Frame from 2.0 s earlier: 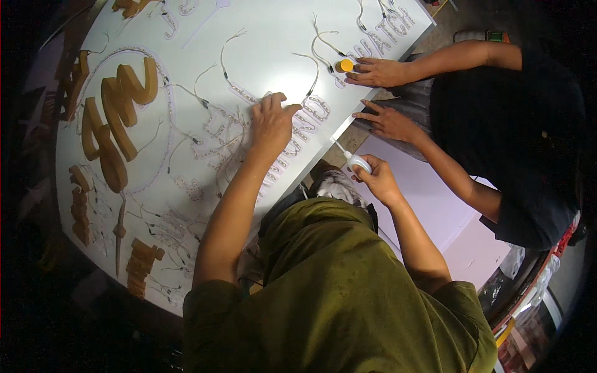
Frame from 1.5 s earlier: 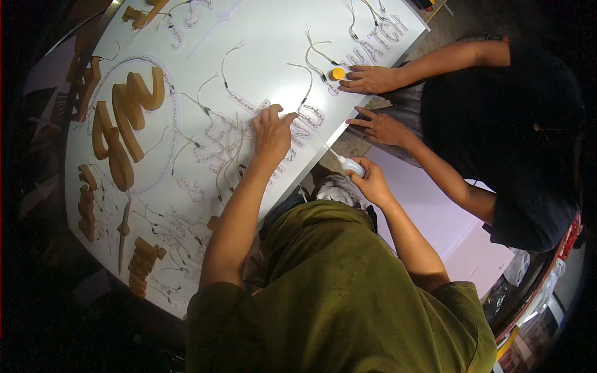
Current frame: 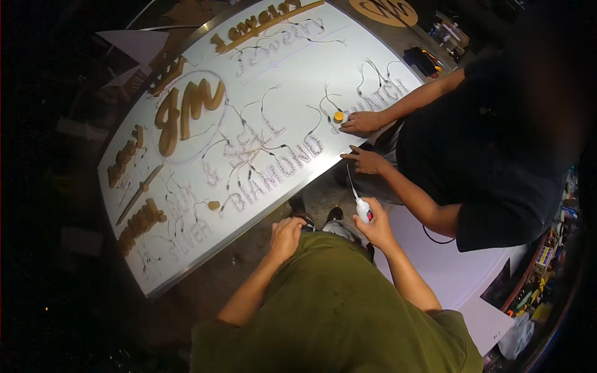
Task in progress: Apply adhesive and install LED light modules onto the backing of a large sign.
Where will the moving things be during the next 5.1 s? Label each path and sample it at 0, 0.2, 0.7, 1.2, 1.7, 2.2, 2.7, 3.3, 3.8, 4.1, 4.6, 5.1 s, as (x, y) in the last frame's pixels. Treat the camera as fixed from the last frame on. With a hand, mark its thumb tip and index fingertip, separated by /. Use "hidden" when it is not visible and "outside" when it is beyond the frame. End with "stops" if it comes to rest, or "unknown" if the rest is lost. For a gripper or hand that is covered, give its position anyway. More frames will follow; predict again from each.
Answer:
white glue bottle with thin nozzle: (364, 211) (361, 211) (332, 202) (315, 209) (333, 196) (335, 176) (337, 176) (338, 167) (340, 169) (337, 169) stops
left hand: (299, 225)/(302, 222) (302, 228)/(302, 226) (266, 220)/(266, 219) (248, 197)/(251, 195) (266, 204)/(268, 200) (287, 187)/(288, 171) (295, 172)/(300, 156) stops
right hand: (352, 217)/(358, 201) (353, 215)/(355, 196) (324, 205)/(329, 190) (305, 209)/(317, 196) (323, 198)/(332, 185) (330, 181)/(333, 166) (335, 181)/(336, 166) (337, 173)/(340, 160) (339, 176)/(339, 162) (337, 176)/(338, 164) stops

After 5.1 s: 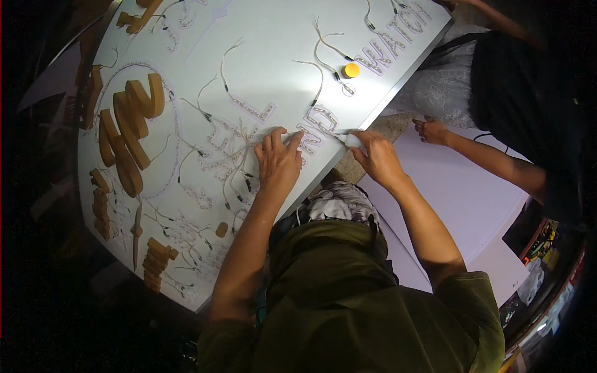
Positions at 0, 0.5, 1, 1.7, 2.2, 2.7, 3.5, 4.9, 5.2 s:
white glue bottle with thin nozzle: (353, 141) (355, 142) (365, 145) (380, 163) (349, 200) (338, 189) (336, 181) (335, 177) (340, 181)
left hand: (298, 154)/(299, 133) (297, 154)/(300, 133) (297, 153)/(300, 134) (291, 145)/(299, 130) (274, 137)/(284, 130) (279, 138)/(290, 130) stops
right hand: (354, 150)/(353, 134) (360, 150)/(358, 136) (369, 153)/(368, 141) (373, 172)/(375, 159) (341, 207)/(347, 192) (334, 196)/(340, 185) (331, 187)/(338, 177) (330, 183)/(338, 175) (335, 186)/(343, 178)

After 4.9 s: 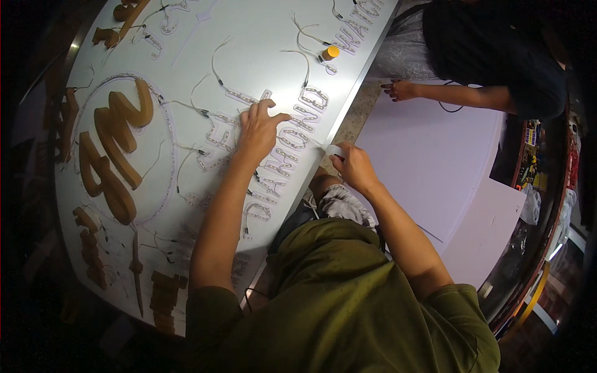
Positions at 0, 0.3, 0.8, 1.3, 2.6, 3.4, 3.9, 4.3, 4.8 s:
white glue bottle with thin nozzle: (335, 152) (340, 155) (349, 160) (354, 147) (356, 140) (367, 139) (349, 145) (295, 150) (246, 136)
left hand: (271, 124)/(287, 117) (270, 125)/(286, 117) (270, 127)/(286, 118) (268, 133)/(282, 120) (271, 133)/(282, 121) (287, 142)/(298, 127) (300, 149)/(300, 129) (293, 162)/(287, 145) (249, 142)/(244, 126)
right hand: (332, 158)/(336, 150) (337, 160)/(341, 152) (346, 166)/(350, 158) (353, 153)/(355, 144) (355, 147)/(357, 137) (364, 145)/(362, 135) (348, 153)/(348, 140) (294, 158)/(293, 145) (307, 165)/(301, 156)

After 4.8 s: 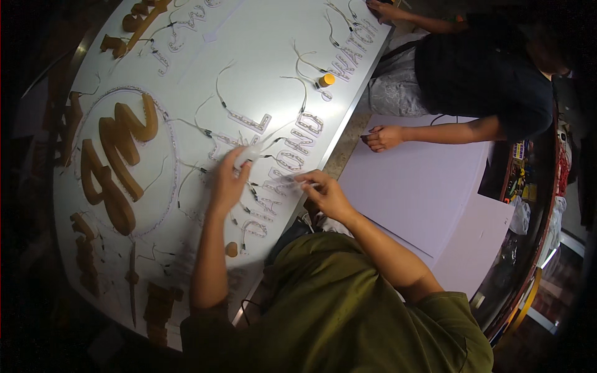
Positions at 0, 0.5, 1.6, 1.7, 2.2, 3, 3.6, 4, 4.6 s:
white glue bottle with thin nozzle: (245, 158) (241, 147) (246, 145) (246, 146) (245, 146) (244, 145) (239, 166) (244, 165) (246, 165)
left hand: (248, 163)/(244, 148) (240, 152)/(238, 139) (244, 150)/(243, 138) (244, 150)/(243, 138) (244, 151)/(242, 138) (242, 150)/(242, 137) (239, 173)/(236, 159) (244, 171)/(241, 158) (246, 170)/(244, 159)
right hand: (302, 186)/(296, 178) (339, 208)/(335, 204) (345, 213)/(342, 210) stops

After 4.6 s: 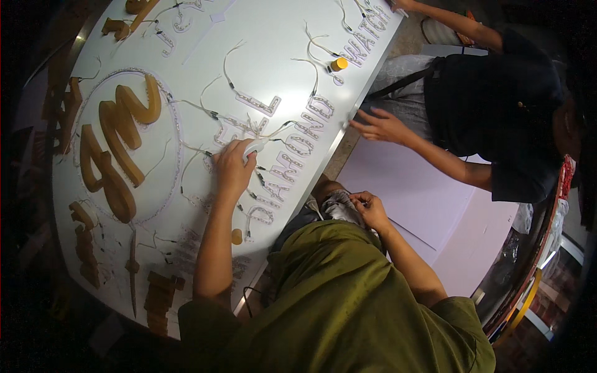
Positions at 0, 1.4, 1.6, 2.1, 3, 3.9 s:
white glue bottle with thin nozzle: (253, 148) (263, 174) (297, 186) (317, 198) (318, 230) (337, 172)
left hand: (253, 154)/(251, 142) (266, 181)/(260, 166) (299, 195)/(293, 179) (309, 215)/(297, 208) (273, 247)/(274, 238) (308, 212)/(306, 206)
right hand: (353, 200)/(351, 198) (332, 187)/(326, 178) (317, 194)/(307, 174) (318, 208)/(310, 197) (308, 244)/(304, 223) (339, 187)/(324, 163)

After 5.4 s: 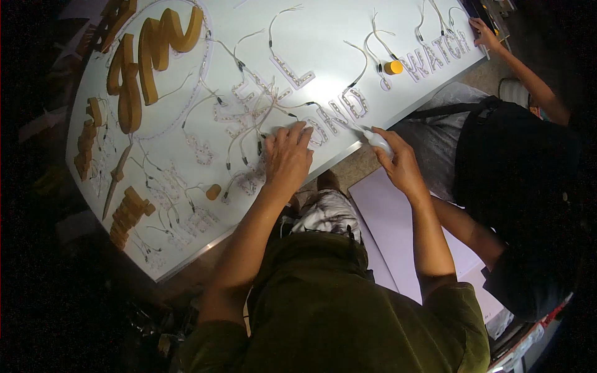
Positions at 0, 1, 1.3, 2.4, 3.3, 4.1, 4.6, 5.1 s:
white glue bottle with thin nozzle: (378, 142) (368, 137) (368, 135) (371, 136) (376, 149) (368, 153) (367, 153) (374, 160)
right hand: (377, 147)/(376, 131) (365, 142)/(366, 128) (365, 142)/(365, 127) (370, 143)/(369, 129) (370, 154)/(370, 143) (362, 158)/(364, 147) (363, 156)/(365, 145) (369, 163)/(372, 153)

